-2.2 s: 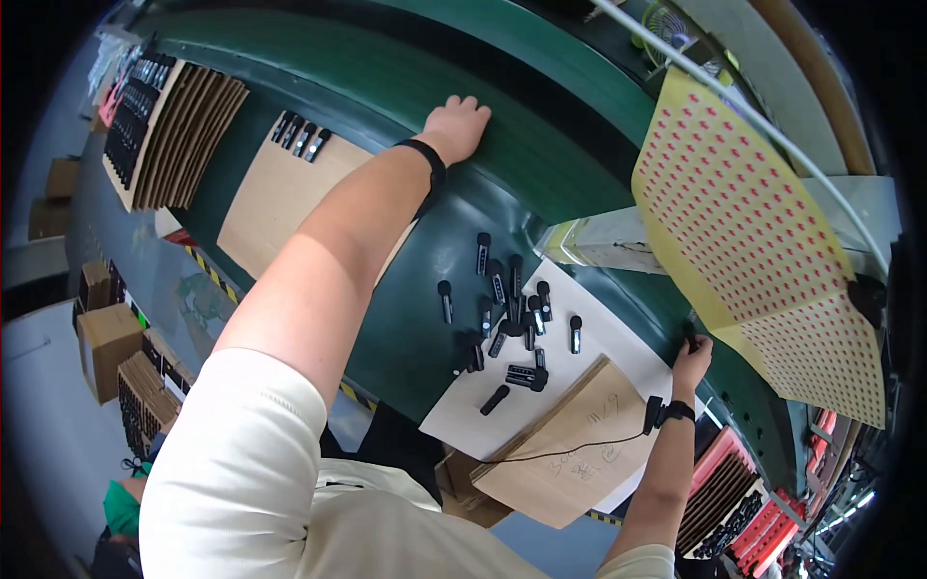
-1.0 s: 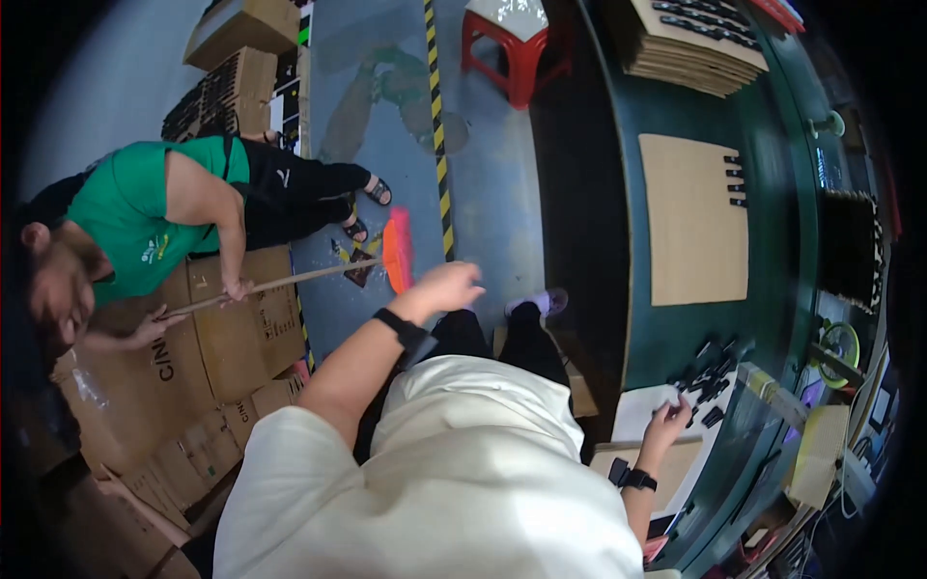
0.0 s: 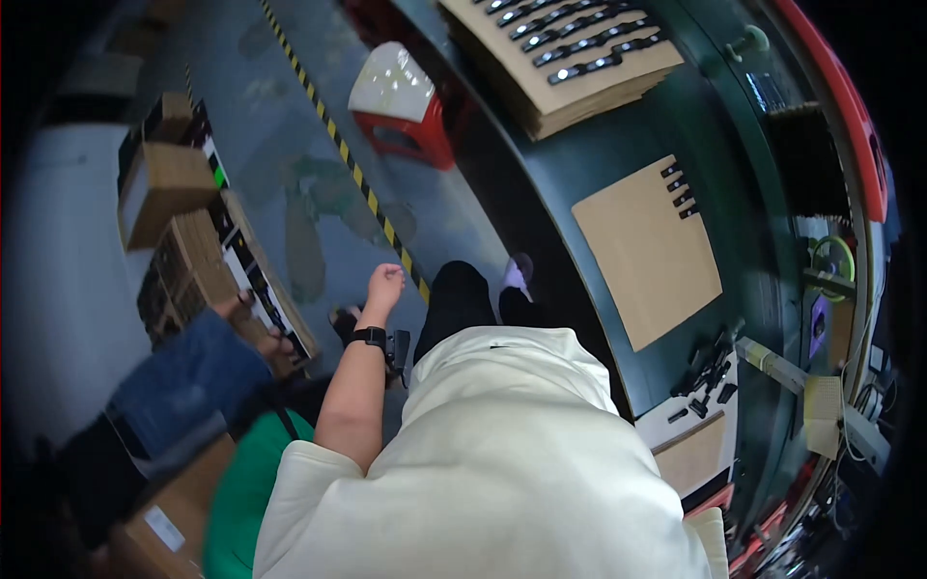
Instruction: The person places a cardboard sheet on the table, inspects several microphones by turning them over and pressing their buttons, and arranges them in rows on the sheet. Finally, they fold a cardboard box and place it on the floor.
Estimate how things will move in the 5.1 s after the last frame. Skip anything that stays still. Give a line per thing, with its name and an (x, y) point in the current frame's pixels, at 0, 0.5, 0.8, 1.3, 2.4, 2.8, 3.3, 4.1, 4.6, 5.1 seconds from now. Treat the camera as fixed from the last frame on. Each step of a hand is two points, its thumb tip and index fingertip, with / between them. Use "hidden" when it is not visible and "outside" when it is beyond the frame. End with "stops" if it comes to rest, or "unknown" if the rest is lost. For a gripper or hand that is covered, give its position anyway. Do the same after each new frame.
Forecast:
open cardboard box: (598, 445) (598, 445) (598, 445) (584, 410) (538, 306) (526, 283) (454, 208) (425, 190) (427, 186) (408, 195)
left hand: (400, 271)/(399, 269) (438, 154)/(440, 155) (356, 145)/(349, 143) (432, 181)/(426, 180) (432, 247)/(455, 244) (423, 232)/(444, 229) (346, 183)/(361, 182) (336, 160)/(339, 157) (353, 189)/(357, 189) (350, 216)/(347, 219)
right hand: (590, 388)/(589, 387) (527, 394)/(523, 393) (536, 412)/(536, 411) (539, 375)/(554, 386) (515, 355)/(516, 370) (507, 344)/(512, 345) (426, 278)/(436, 284) (364, 353)/(359, 349) (364, 406)/(361, 403) (470, 421)/(467, 416)

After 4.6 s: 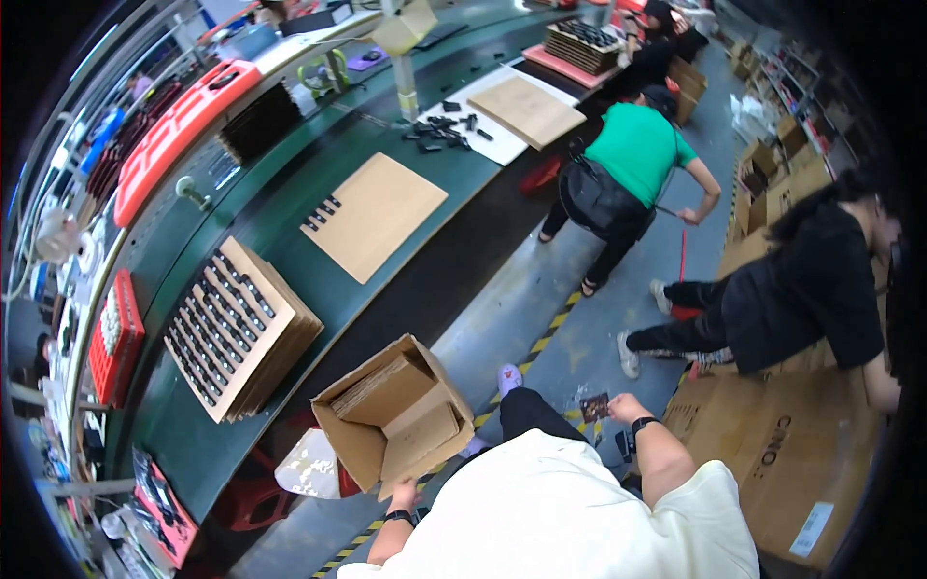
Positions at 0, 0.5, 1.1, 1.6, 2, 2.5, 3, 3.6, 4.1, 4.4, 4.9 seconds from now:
open cardboard box: (391, 414) (401, 425) (334, 396) stops
small black microphone: hidden hidden hidden hidden hidden (423, 120) (416, 124) (402, 134) (363, 134) stops
left hand: (414, 479)/(414, 477) (437, 475)/(442, 477) (438, 405)/(440, 410) (376, 230)/(378, 231) (372, 189)/(372, 189) (349, 189)/(348, 193) (350, 180)/(350, 182) (360, 138)/(357, 132) (350, 136)/(341, 126) (354, 132)/(344, 119) (357, 132)/(348, 118)
right hand: (607, 404)/(606, 408) (577, 305)/(574, 309) (573, 290)/(573, 294) (516, 219)/(515, 219) (490, 167)/(489, 168) (425, 118)/(424, 114) (426, 128)/(421, 122) (398, 126)/(392, 122) (362, 126)/(352, 116) (363, 123)/(351, 107) (367, 122)/(354, 106)

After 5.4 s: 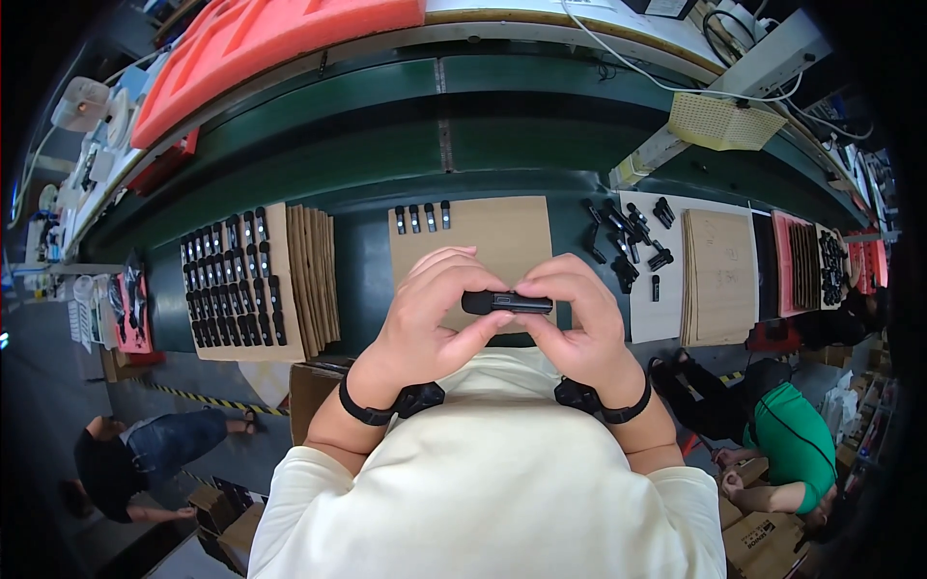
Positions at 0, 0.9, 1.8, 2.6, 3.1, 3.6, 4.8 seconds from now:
small black microphone: (507, 303) (490, 273) (474, 223) (463, 215) stops
small black microphone: hidden hidden (607, 159) (607, 159) (564, 159) (563, 172) (476, 181)
left hand: (500, 317)/(499, 286) (492, 318)/(489, 297) (457, 287)/(452, 277) (456, 289)/(452, 282) (453, 292)/(447, 285) (456, 289)/(451, 283) (429, 247)/(428, 240)
right hand: (522, 317)/(526, 292) (509, 307)/(495, 296) (477, 226)/(477, 216) (464, 220)/(467, 211) (557, 160)/(560, 150) (564, 168)/(564, 165) (486, 188)/(484, 178)

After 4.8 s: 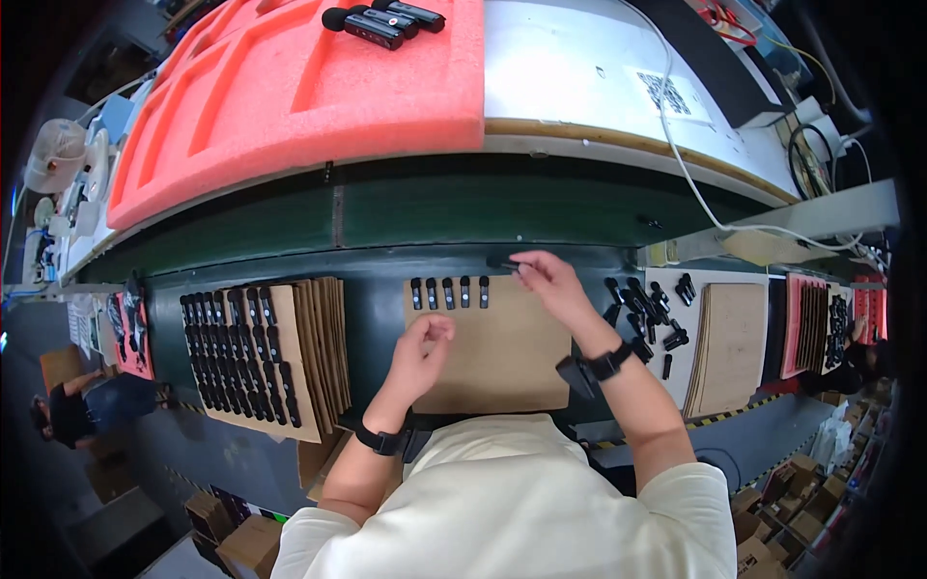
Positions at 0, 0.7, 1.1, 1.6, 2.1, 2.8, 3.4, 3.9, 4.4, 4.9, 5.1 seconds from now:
small black microphone: (505, 265) (532, 442) (537, 479) (537, 493) (542, 496) (519, 434) (518, 325) (502, 290) stops
small black microphone: (647, 221) (647, 221) (647, 221) (647, 221) (647, 221) (647, 221) (647, 221) (647, 221) (647, 221) (532, 222) (522, 261)
left hand: (451, 340)/(450, 330) (511, 436)/(514, 411) (511, 459)/(523, 444) (518, 467)/(529, 452) (521, 459)/(531, 450) (513, 430)/(514, 418) (486, 360)/(485, 348) (472, 355)/(469, 345) (471, 358)/(467, 345) (472, 356)/(467, 348) (476, 345)/(472, 338)
right hand: (516, 274)/(514, 261) (536, 433)/(540, 423) (541, 454)/(550, 448) (542, 458)/(550, 459) (542, 468)/(552, 462) (533, 423)/(530, 421) (519, 319)/(521, 304) (504, 286)/(506, 278) (519, 255)/(524, 240) (532, 235)/(538, 222) (526, 274)/(533, 261)

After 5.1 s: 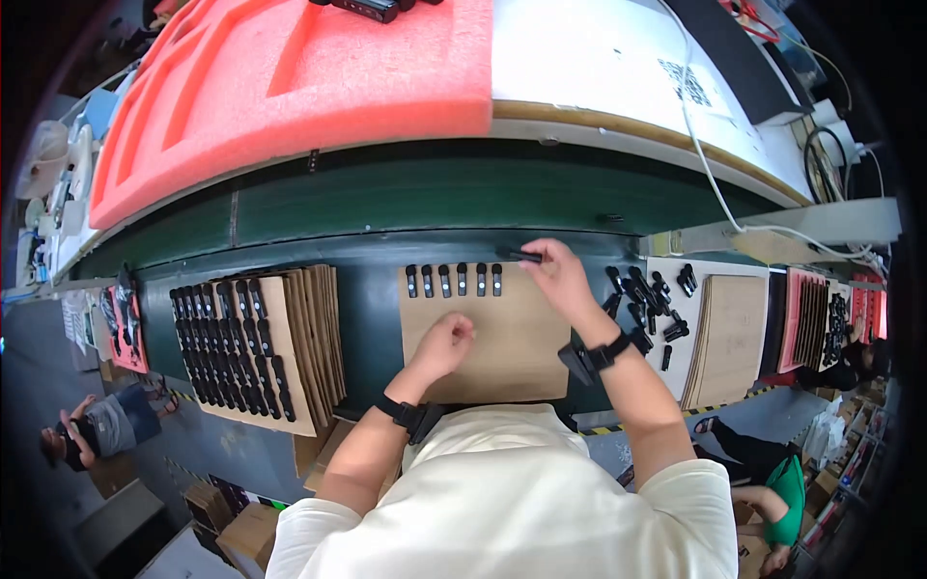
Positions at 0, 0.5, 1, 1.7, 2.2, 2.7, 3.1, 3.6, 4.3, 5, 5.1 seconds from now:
small black microphone: (521, 256) (538, 413) (551, 497) (552, 494) (528, 412) (518, 313) (516, 282) stops
small black microphone: (610, 217) (610, 217) (610, 217) (610, 217) (610, 217) (610, 217) (610, 217) (610, 217) (501, 271) (527, 431) (528, 441)
left hand: (472, 336)/(468, 329) (512, 386)/(517, 364) (520, 441)/(529, 426) (528, 430)/(529, 413) (516, 396)/(517, 379) (493, 348)/(488, 334) (469, 349)/(464, 341) (469, 347)/(463, 343) (475, 326)/(471, 309) (506, 428)/(513, 413) (510, 437)/(514, 422)
right hand: (524, 265)/(531, 251) (533, 387)/(539, 373) (542, 434)/(554, 430) (545, 436)/(554, 433) (531, 400)/(531, 397) (519, 306)/(521, 291) (517, 276)/(518, 266) (516, 246)/(517, 233) (508, 281)/(504, 264) (530, 426)/(535, 417) (530, 434)/(537, 426)

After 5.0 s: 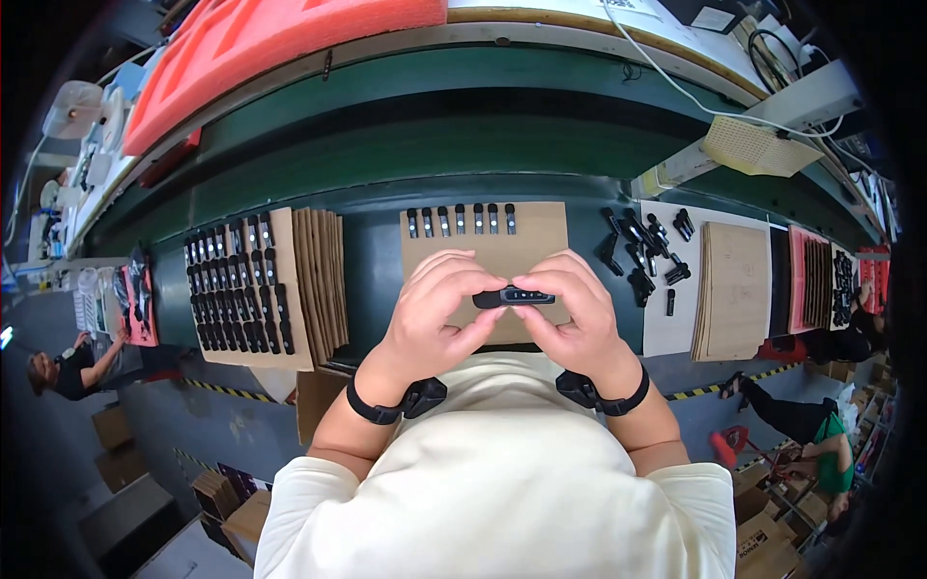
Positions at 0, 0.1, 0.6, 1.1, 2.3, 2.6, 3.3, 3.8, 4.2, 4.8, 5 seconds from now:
small black microphone: (513, 297) (515, 306) (524, 325) (516, 298) (534, 217) (535, 211) (531, 215) stops
small black microphone: hidden hidden hidden hidden (609, 220) (609, 220) (609, 216) (531, 245) (537, 300) (534, 326) (532, 330)
left hand: (495, 309)/(497, 281) (499, 316)/(499, 287) (510, 330)/(513, 306) (511, 335)/(508, 316) (466, 291)/(463, 287) (465, 289)/(463, 286) (463, 284)/(461, 281) (497, 262)/(497, 227) (507, 312)/(512, 281) (509, 335)/(517, 303) (508, 336)/(518, 308)
right hand: (519, 306)/(520, 281) (520, 315)/(523, 290) (532, 333)/(542, 309) (524, 323)/(523, 323) (524, 221)/(527, 213) (526, 219)/(528, 213) (602, 220)/(609, 211) (530, 254)/(531, 242) (534, 314)/(540, 288) (542, 333)/(546, 307) (540, 334)/(544, 310)

